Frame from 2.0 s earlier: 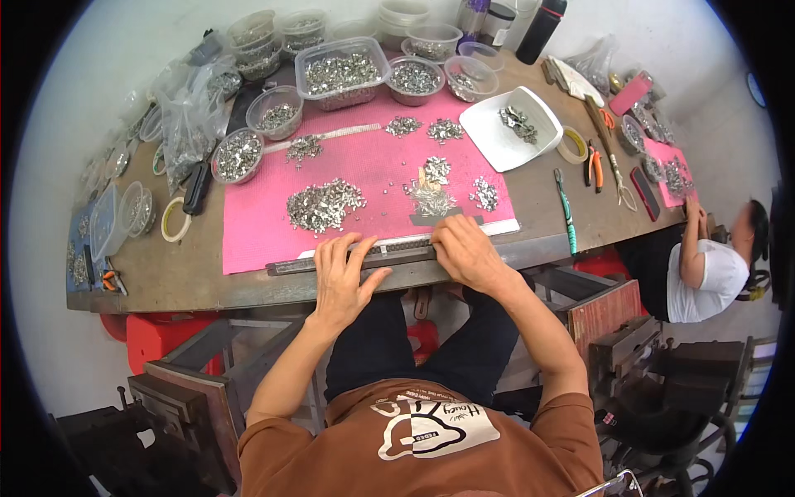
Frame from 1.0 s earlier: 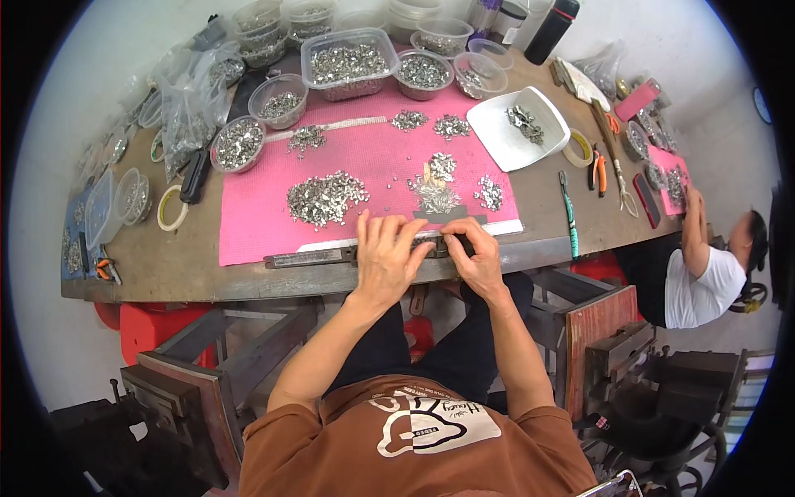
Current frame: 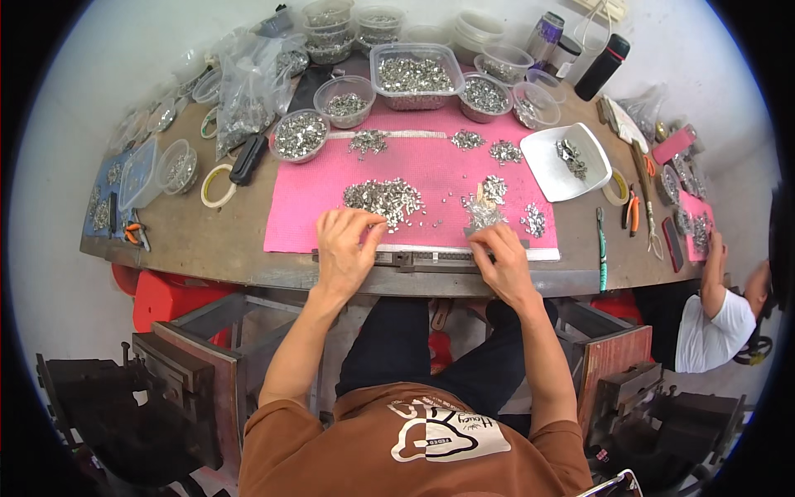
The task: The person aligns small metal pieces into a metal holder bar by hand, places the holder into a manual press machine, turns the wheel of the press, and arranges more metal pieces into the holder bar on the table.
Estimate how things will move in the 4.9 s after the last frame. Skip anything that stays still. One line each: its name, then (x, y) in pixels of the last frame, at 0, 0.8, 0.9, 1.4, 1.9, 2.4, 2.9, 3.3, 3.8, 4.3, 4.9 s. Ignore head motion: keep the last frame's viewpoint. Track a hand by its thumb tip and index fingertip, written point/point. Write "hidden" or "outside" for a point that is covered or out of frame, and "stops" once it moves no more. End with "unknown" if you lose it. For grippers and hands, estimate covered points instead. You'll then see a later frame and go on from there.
left hand: (387, 231)/(384, 220) (390, 233)/(388, 229) (389, 232)/(387, 229) (381, 234)/(379, 231) (382, 233)/(381, 229) (436, 259)/(436, 253) (384, 235)/(384, 231) (355, 235)/(351, 232) (362, 232)/(362, 228) stops
right hand: (475, 243)/(475, 239) (447, 243)/(452, 240) (450, 254)/(454, 251) (438, 242)/(441, 238) (416, 224)/(421, 222) (457, 258)/(460, 254) (456, 248)/(456, 245) (412, 219)/(413, 216) (463, 251)/(468, 247) (459, 250)/(461, 245) (428, 206)/(434, 204)

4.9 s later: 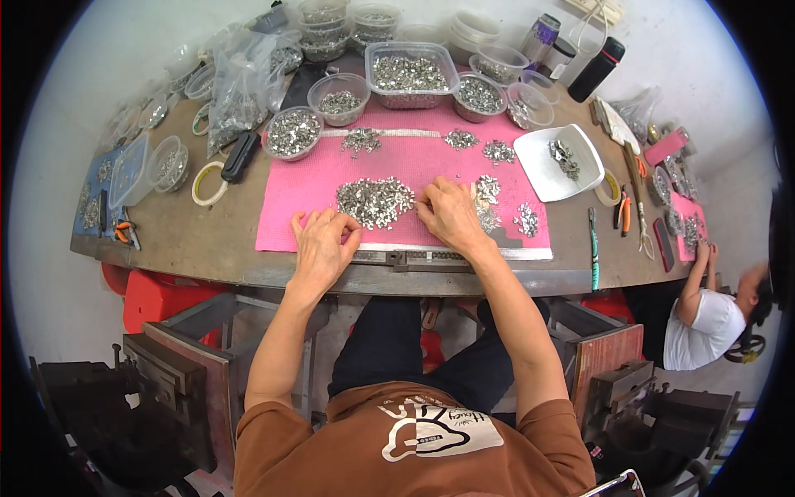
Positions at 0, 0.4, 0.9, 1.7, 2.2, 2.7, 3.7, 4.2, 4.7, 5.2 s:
left hand: (355, 232)/(353, 231) (404, 242)/(403, 238) (445, 260)/(447, 254) (415, 204)/(419, 197) (427, 215)/(423, 210) (414, 199)/(413, 195) (433, 237)/(433, 233) (446, 248)/(448, 242) (426, 220)/(421, 215) (377, 144)/(374, 142)
right hand: (421, 205)/(427, 203) (422, 206)/(424, 202) (462, 235)/(466, 230) (473, 258)/(474, 252) (477, 255)/(478, 249) stops

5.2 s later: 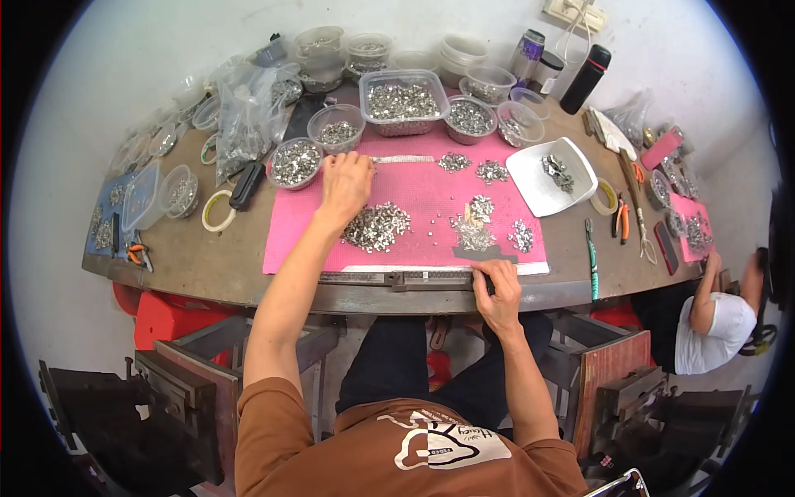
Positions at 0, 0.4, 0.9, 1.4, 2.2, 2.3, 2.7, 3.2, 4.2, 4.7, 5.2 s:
left hand: (377, 172)/(374, 171) (401, 221)/(406, 206) (410, 218)/(409, 212) (406, 223)/(400, 200) (410, 220)/(413, 213) (414, 221)/(416, 215) (420, 228)/(418, 222) (430, 241)/(427, 234) (428, 278)/(427, 271) (430, 275)/(428, 268) (414, 235)/(412, 229)
right hand: (478, 272)/(478, 267) (474, 269)/(474, 263) (439, 246)/(438, 237) (441, 243)/(437, 220) (452, 247)/(448, 240) (451, 248)/(449, 242) (440, 250)/(442, 244) (441, 242)/(445, 238) (446, 278)/(446, 272) (435, 249)/(435, 243) (452, 267)/(452, 266)

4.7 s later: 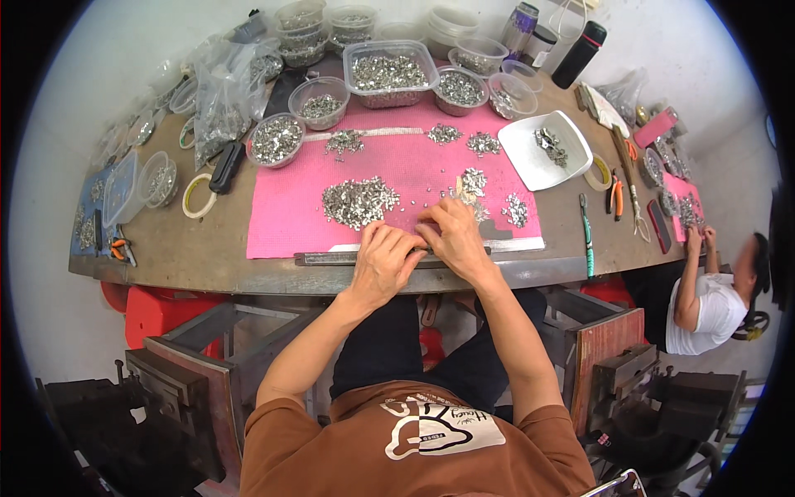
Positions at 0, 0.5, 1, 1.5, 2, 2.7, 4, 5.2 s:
left hand: (421, 252)/(418, 245) (402, 209)/(400, 203) (382, 206)/(380, 202) (398, 198)/(395, 192) (412, 224)/(408, 221) (423, 240)/(420, 236) (375, 223)/(380, 212) (383, 199)/(388, 187)
right hand: (424, 224)/(425, 218) (443, 243)/(443, 241) (441, 235)/(440, 230) (432, 213)/(435, 210) (445, 249)/(443, 245) (439, 215)/(442, 213) (401, 204)/(397, 196) (400, 211)/(400, 203)

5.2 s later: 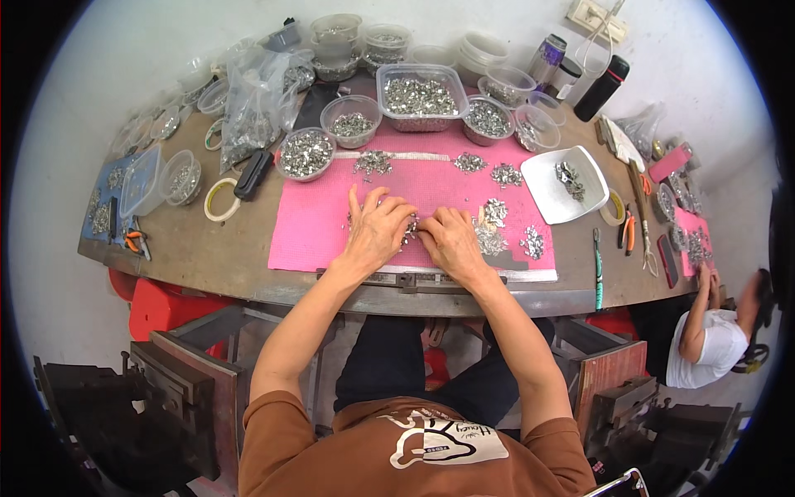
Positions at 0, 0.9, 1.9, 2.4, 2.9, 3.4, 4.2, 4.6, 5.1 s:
left hand: (406, 221)/(411, 211) (414, 224)/(413, 217) (414, 223)/(413, 216) (421, 244)/(419, 242) (451, 279)/(452, 270) (452, 278)/(453, 270) (463, 281)/(463, 273) stops
right hand: (421, 235)/(422, 227) (434, 240)/(436, 233) (449, 247)/(452, 241) (481, 276)/(484, 274) (467, 283)/(468, 275) (470, 281)/(475, 278) (430, 218)/(429, 213) (416, 214)/(416, 209) (420, 218)/(418, 213)

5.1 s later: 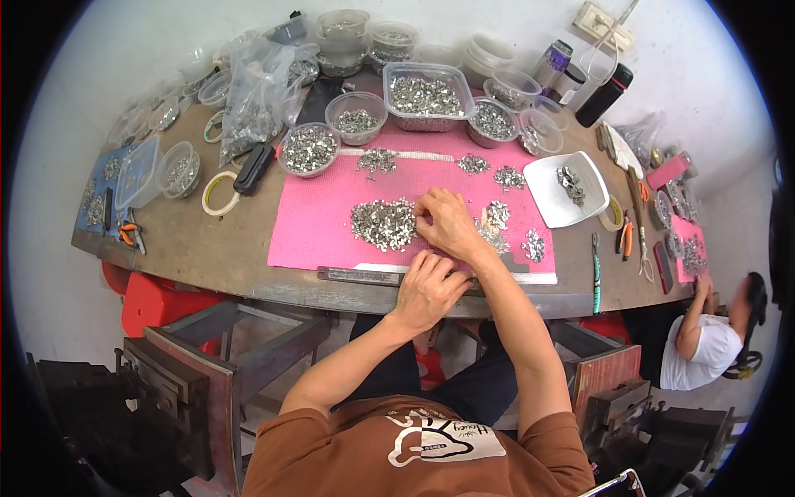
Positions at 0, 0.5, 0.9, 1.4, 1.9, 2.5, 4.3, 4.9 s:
long dark metal holder bar: (411, 280) (411, 280) (411, 280) (411, 280) (411, 280) (412, 281) (449, 281) (438, 285)
left hand: (466, 284)/(463, 275) (465, 283)/(464, 276) (464, 285)/(462, 275) (462, 283)/(463, 273) (455, 280)/(462, 271) (455, 281)/(462, 272) (458, 292)/(468, 269) (456, 297)/(465, 277)
right hand: (422, 218)/(420, 213) (419, 218)/(415, 213) (431, 219)/(435, 215) (483, 281)/(484, 277) (480, 279)/(482, 273) (471, 283)/(475, 273) (495, 294)/(499, 281) (511, 194)/(514, 195)

